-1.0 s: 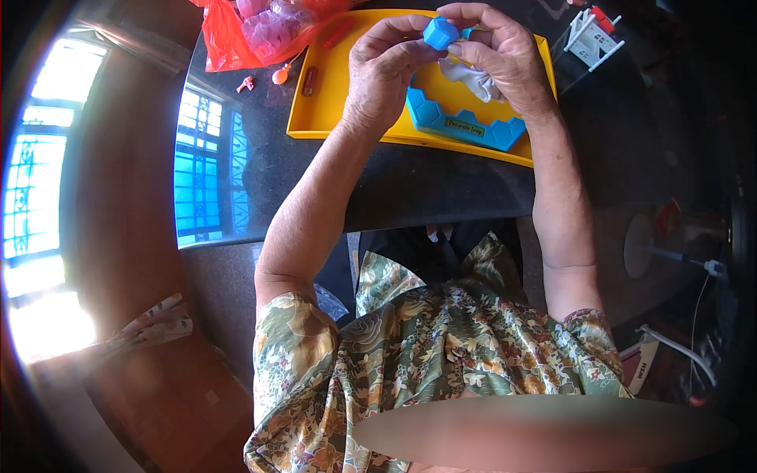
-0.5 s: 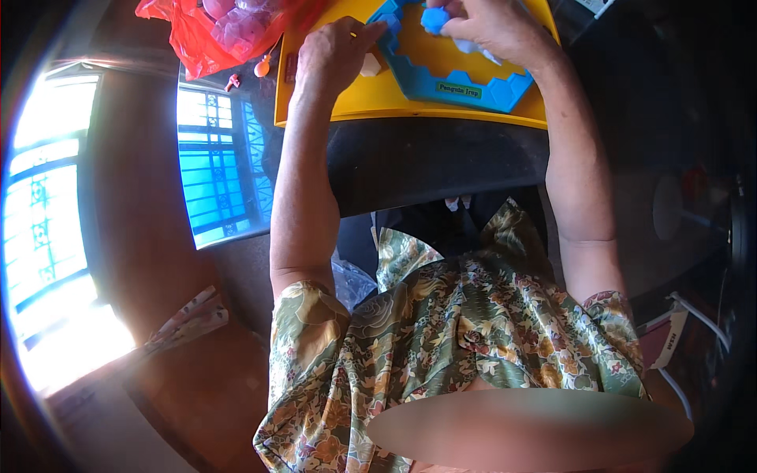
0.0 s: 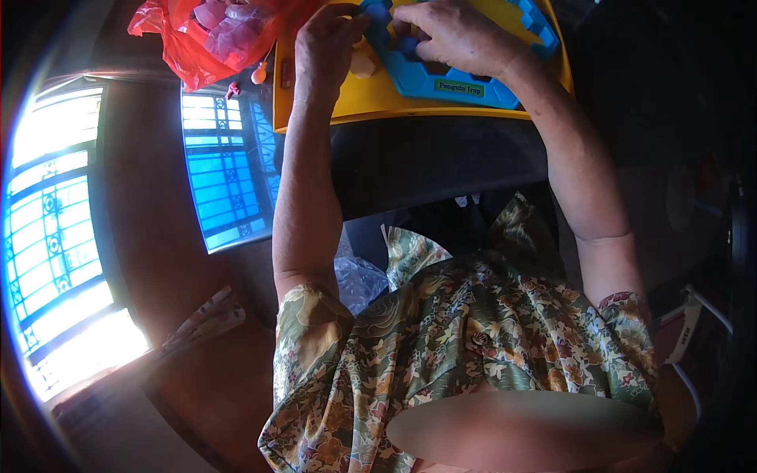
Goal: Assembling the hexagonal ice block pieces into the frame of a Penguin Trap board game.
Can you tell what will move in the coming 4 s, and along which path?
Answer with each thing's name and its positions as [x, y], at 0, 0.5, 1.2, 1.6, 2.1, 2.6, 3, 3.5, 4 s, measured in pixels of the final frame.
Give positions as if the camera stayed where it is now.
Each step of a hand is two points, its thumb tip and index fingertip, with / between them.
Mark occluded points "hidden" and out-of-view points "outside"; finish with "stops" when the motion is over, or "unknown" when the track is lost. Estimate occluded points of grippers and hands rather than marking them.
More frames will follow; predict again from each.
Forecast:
blue hexagonal Penguin Trap frame: [461, 41] [464, 19] [471, 5] outside [482, 8] [468, 3] outside [470, 6] [471, 7]
blue hexagonal ice block: [378, 15] outside outside outside outside outside outside outside outside
white cloth: [473, 51] [469, 66] [449, 47] [444, 43] [461, 45] [480, 42] [482, 42] [461, 37] [454, 38]
left hand: [353, 20]/[349, 9] [363, 8]/outside [369, 12]/outside [376, 7]/outside [387, 13]/outside [380, 7]/outside [383, 6]/outside [381, 12]/outside [391, 14]/outside
right hand: [415, 50]/[405, 35] [402, 31]/[398, 13] outside outside outside outside outside [410, 4]/outside [407, 1]/outside

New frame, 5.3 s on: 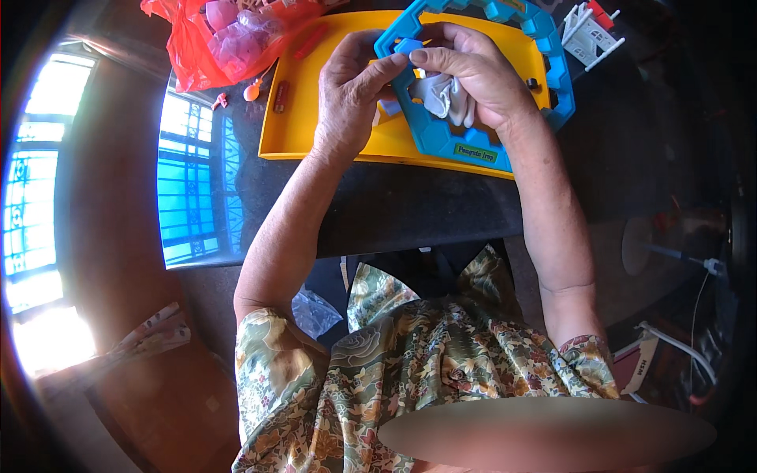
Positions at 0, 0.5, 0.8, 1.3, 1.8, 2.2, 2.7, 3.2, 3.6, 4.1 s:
blue hexagonal Penguin Trap frame: [475, 73] [473, 70] [473, 78] [470, 77] [477, 82] [475, 82] [483, 77] [490, 74] [459, 56] [444, 60]
blue hexagonal ice block: [408, 50] [403, 64] [401, 63] [396, 61] [394, 66] [391, 64] [398, 43] [402, 18] outside [374, 6]
white cloth: [445, 97] [438, 109] [438, 111] [437, 108] [436, 115] [434, 115] [493, 126] [476, 82] [463, 107] [452, 108]
left hand: [403, 57]/[394, 39] [401, 60]/[392, 48] [394, 58]/[392, 48] [356, 37]/[387, 31] [359, 41]/[396, 30] [355, 37]/[394, 30] [361, 18]/[392, 11] [410, 41]/[403, 8] [383, 56]/[381, 29] [347, 28]/[366, 28]
right hand: [412, 51]/[408, 36] [397, 69]/[393, 47] [401, 72]/[398, 50] [406, 65]/[401, 43] [395, 73]/[396, 37] [392, 70]/[392, 42] [448, 121]/[435, 95] [440, 32]/[424, 33] [401, 64]/[386, 66] [390, 83]/[406, 79]

